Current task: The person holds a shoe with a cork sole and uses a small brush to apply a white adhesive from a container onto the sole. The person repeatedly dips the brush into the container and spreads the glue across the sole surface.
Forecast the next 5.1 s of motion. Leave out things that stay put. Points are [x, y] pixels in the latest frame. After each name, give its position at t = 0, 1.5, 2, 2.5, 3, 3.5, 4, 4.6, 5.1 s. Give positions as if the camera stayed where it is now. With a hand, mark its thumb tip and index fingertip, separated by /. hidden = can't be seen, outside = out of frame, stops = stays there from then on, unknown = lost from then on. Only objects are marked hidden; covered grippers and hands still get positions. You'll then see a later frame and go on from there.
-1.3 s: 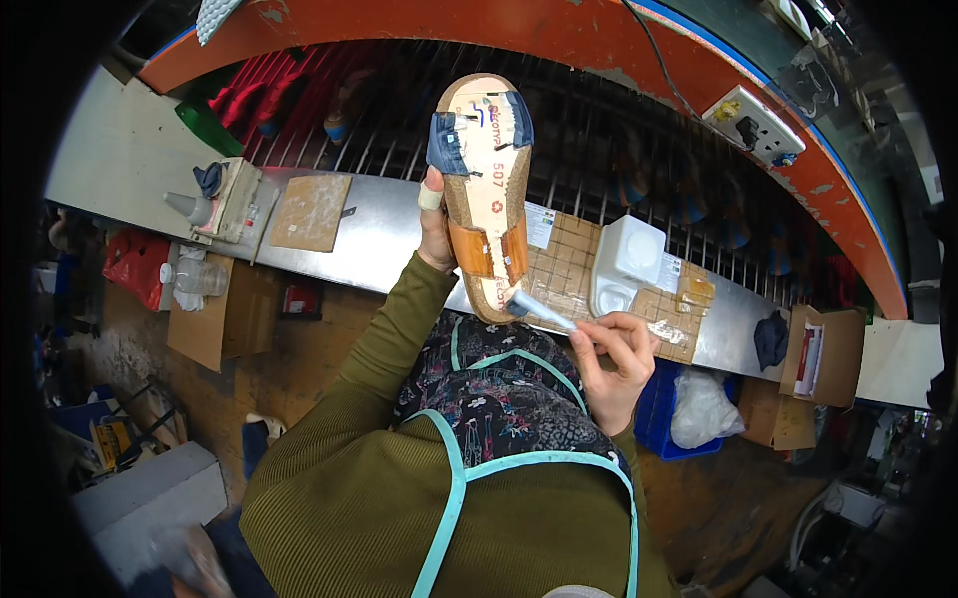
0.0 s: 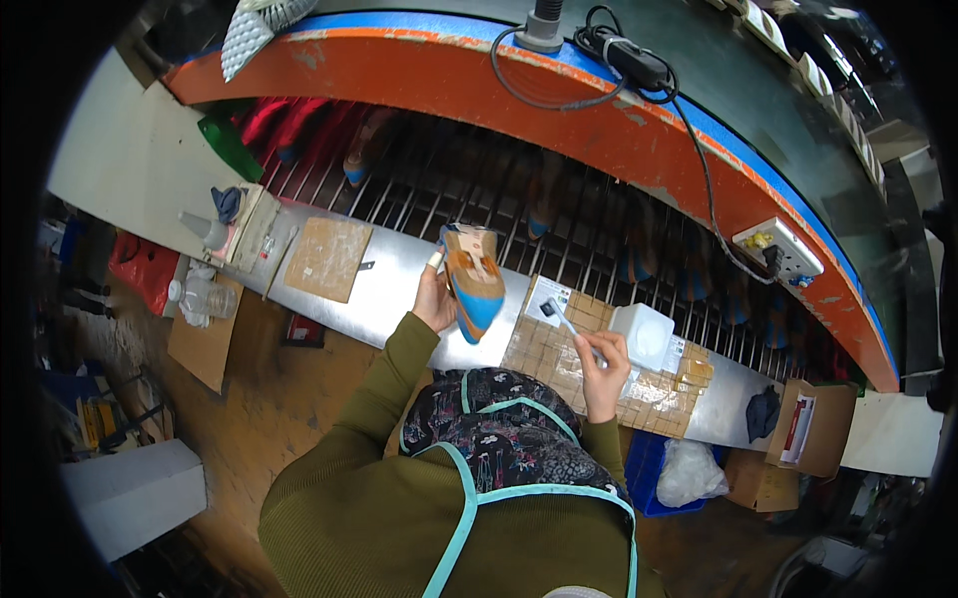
small white glue brush: [570, 326] hidden [579, 284] [622, 413] [618, 394] [614, 390] [608, 402] [660, 387] [692, 338]
cork-soled sandal on blue last: [473, 278] [415, 173] stops
cork-soled sandal on blue last: [542, 202] [524, 212] [512, 300] [497, 265] [464, 255] [545, 317] [563, 371] [639, 386] [629, 378]
left hand: [437, 244]/[477, 252] [461, 248]/[472, 253] [498, 254]/[523, 269] [435, 268]/[493, 228] [448, 319]/[444, 199] [579, 381]/[506, 236] [562, 339]/[562, 288] [622, 368]/[625, 350] [614, 360]/[618, 357]
right hand: [577, 338]/[582, 335] [513, 205]/[535, 202] [534, 318]/[554, 306] [621, 425]/[621, 422] [623, 405]/[624, 406] [622, 400]/[623, 401] [612, 411]/[606, 413] [661, 405]/[674, 399] [699, 361]/[716, 354]

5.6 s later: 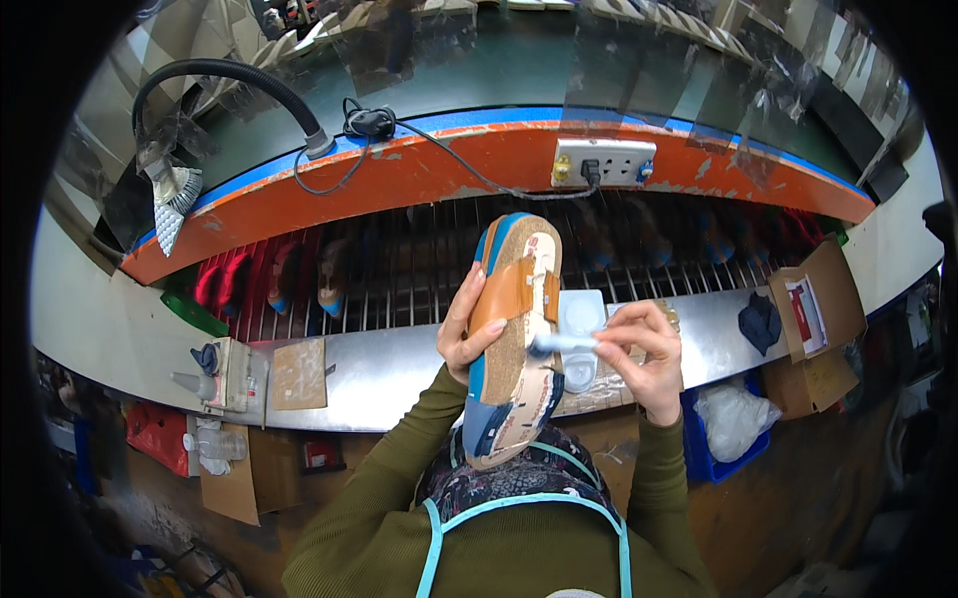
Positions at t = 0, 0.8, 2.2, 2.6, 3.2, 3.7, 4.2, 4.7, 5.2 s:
small white glue brush: [570, 344] [567, 325] [548, 354] [542, 381] [528, 402] [535, 401] [560, 387] [619, 374] [591, 380]
cork-soled sandal on blue last: [512, 338] [516, 340] [497, 339] [487, 327] [485, 329] [490, 333] [511, 339] [488, 315] [425, 355]
left hand: [517, 333]/[502, 323] [521, 340]/[505, 326] [503, 331]/[480, 299] [492, 319]/[468, 288] [490, 320]/[462, 284] [509, 329]/[486, 289] [553, 351]/[515, 289] [483, 337]/[471, 292] [418, 321]/[472, 305]
right hand: [589, 347]/[596, 332] [590, 345]/[600, 331] [560, 371]/[567, 361] [555, 393]/[564, 380] [553, 406]/[562, 392] [553, 413]/[563, 398] [576, 399]/[590, 383] [630, 390]/[631, 388] [603, 387]/[605, 386]

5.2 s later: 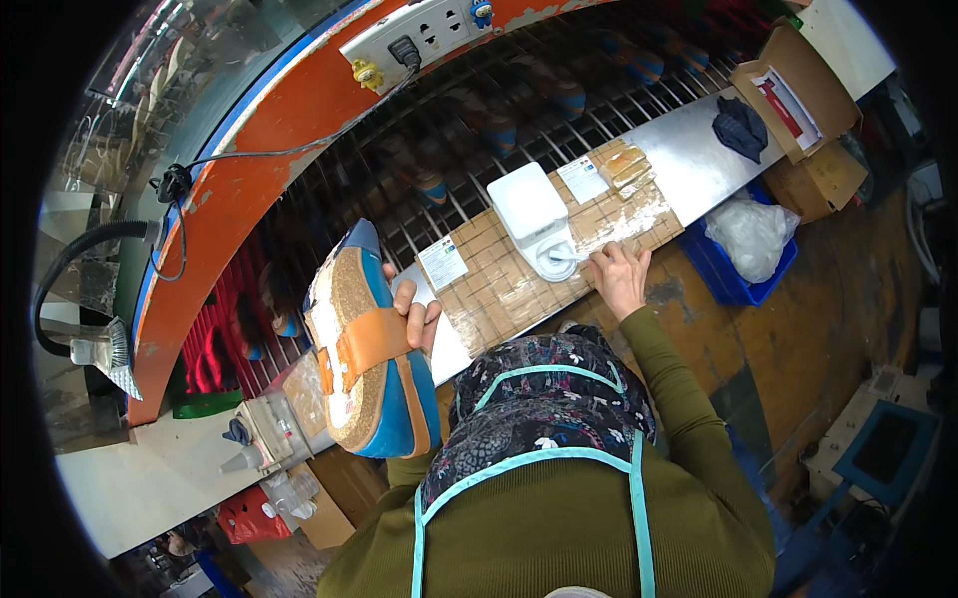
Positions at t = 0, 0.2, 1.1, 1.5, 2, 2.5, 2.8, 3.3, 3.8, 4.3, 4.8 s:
small white glue brush: [575, 259] [580, 267] [472, 261] [452, 235] [467, 223] [446, 240] [460, 279] [474, 302] [466, 258] [480, 308] [481, 342]
cork-soled sandal on blue last: [368, 341] [373, 324] [450, 295] [437, 296] [442, 280] [433, 291] [427, 291] [427, 289] [430, 283] [391, 284] [384, 289]
left hand: [344, 312]/[387, 262] [325, 319]/[385, 265] [429, 320]/[445, 274] [424, 319]/[431, 274] [382, 268]/[432, 237] [377, 274]/[424, 254] [368, 279]/[412, 250] [365, 278]/[406, 249] [355, 274]/[404, 241] [332, 306]/[359, 264] [312, 307]/[349, 258]
right hand: [591, 260]/[593, 259] [595, 266]/[601, 270] [506, 273]/[509, 254] [482, 239]/[482, 221] [496, 234]/[501, 216] [473, 251]/[472, 233] [483, 282]/[481, 268] [500, 306]/[498, 293] [494, 268]/[495, 250] [507, 312]/[508, 297] [506, 334]/[500, 317]

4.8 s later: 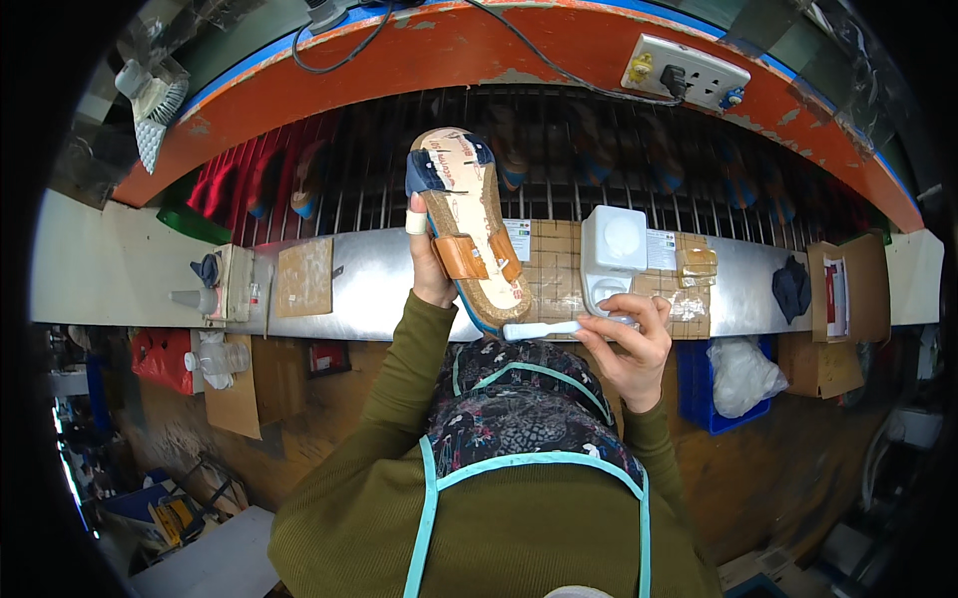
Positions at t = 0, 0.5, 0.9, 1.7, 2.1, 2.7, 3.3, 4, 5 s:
small white glue brush: [551, 329] [549, 294] [515, 252] [506, 186] [515, 179] [531, 168] [616, 305] [612, 316] [613, 219]
cork-soled sandal on blue last: [469, 229] [433, 222] [457, 230] [378, 195] [378, 182] [368, 173] [369, 151] stops
cork-soled sandal on blue last: [509, 149] [509, 149] hidden hidden hidden [487, 200] [480, 282] [419, 245] [536, 279]
left hand: [409, 199]/[463, 181] [372, 228]/[420, 184] [406, 225]/[456, 200] [364, 195]/[394, 185] [371, 169]/[389, 170] [359, 169]/[366, 167] [449, 294]/[488, 250] [476, 271]/[412, 184] [536, 272]/[523, 249]
right hand: [575, 335]/[583, 319] [572, 313]/[580, 302] [539, 267]/[546, 254] [501, 189]/[510, 203] [468, 168]/[487, 163] [496, 193]/[525, 193] [628, 325]/[628, 322] [625, 326]/[621, 332] [632, 253]/[649, 236]

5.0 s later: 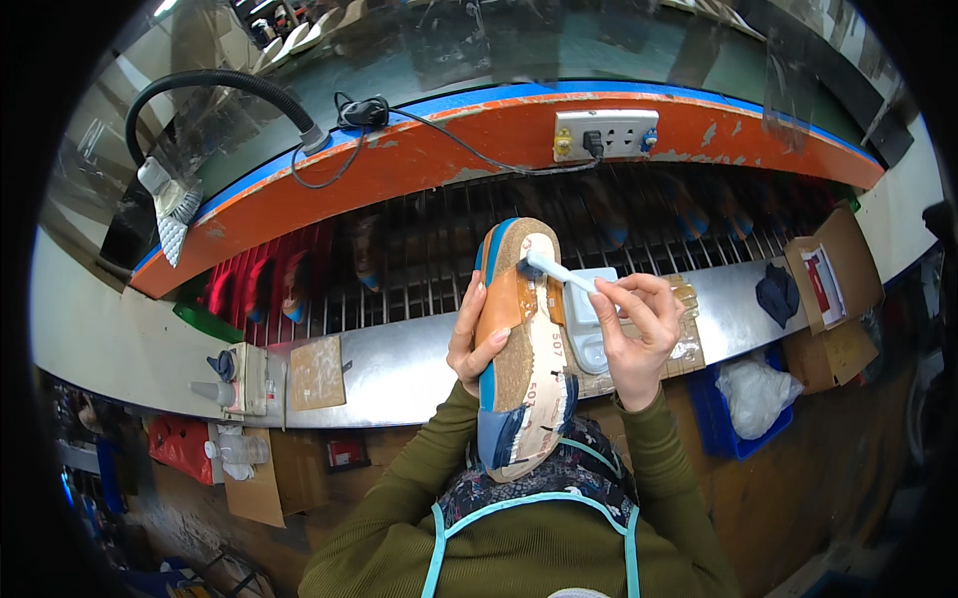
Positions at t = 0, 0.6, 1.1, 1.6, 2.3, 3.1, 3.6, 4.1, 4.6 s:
small white glue brush: [566, 277] [575, 308] [579, 317] [571, 319] [569, 311] [540, 345] [535, 359] [556, 365] [551, 394]
cork-soled sandal on blue last: [521, 347] [517, 323] [525, 311] [515, 308] [515, 299] [478, 308] [484, 316] [502, 328] [503, 333]
left hand: [515, 338]/[499, 318] [519, 319]/[498, 305] [523, 308]/[505, 294] [524, 304]/[506, 295] [531, 299]/[496, 267] [485, 299]/[460, 272] [483, 308]/[458, 278] [503, 318]/[483, 286] [534, 340]/[501, 285]
right hand: [589, 301]/[599, 283] [601, 313]/[602, 298] [600, 330]/[604, 315] [595, 331]/[599, 314] [589, 334]/[595, 322] [555, 355]/[560, 341] [556, 369]/[560, 353] [577, 378]/[586, 362] [567, 402]/[577, 387]

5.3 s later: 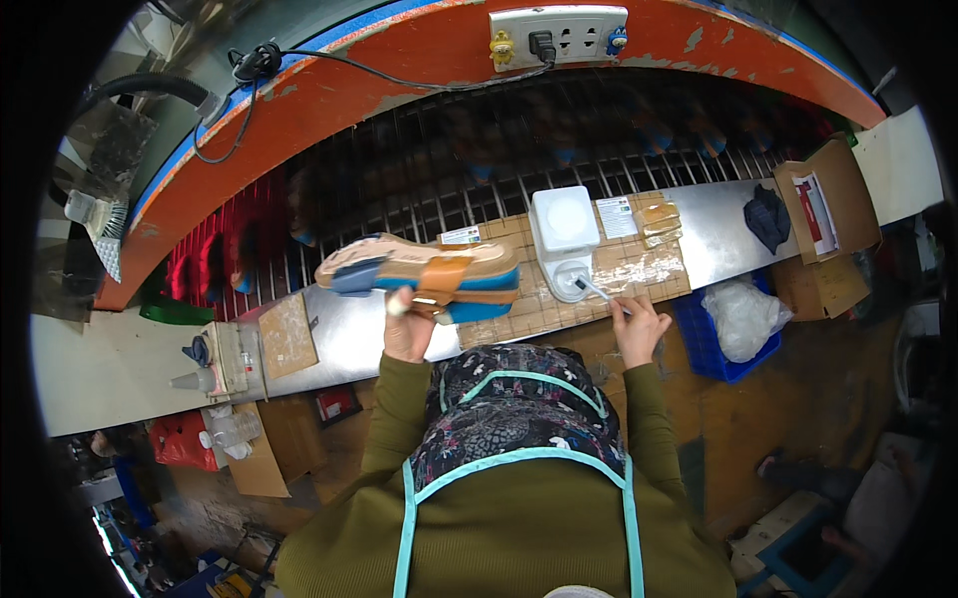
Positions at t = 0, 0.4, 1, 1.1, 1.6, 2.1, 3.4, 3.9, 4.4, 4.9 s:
small white glue brush: [600, 293] [589, 289] [554, 251] [540, 258] [501, 205] [490, 199] [536, 267] [507, 288] [490, 284] [493, 296]
cork-soled sandal on blue last: [424, 275] [370, 312] [475, 263] [486, 258] [472, 273] [458, 277] [492, 278] [457, 271] [435, 274] [412, 264]
left hand: [394, 292]/[401, 258] [351, 281]/[403, 235] [427, 236]/[475, 226] [442, 243]/[486, 230] [461, 282]/[470, 241] [448, 278]/[458, 244] [462, 242]/[496, 242] [422, 237]/[457, 238] [393, 245]/[434, 237] [365, 255]/[406, 238]
right hand: [613, 302]/[617, 302] [604, 292]/[608, 295] [578, 267]/[584, 256] [564, 276]/[570, 260] [530, 225]/[538, 210] [517, 212]/[523, 195] [557, 280]/[563, 265] [536, 297]/[539, 284] [515, 300]/[519, 285] [519, 304]/[525, 290]

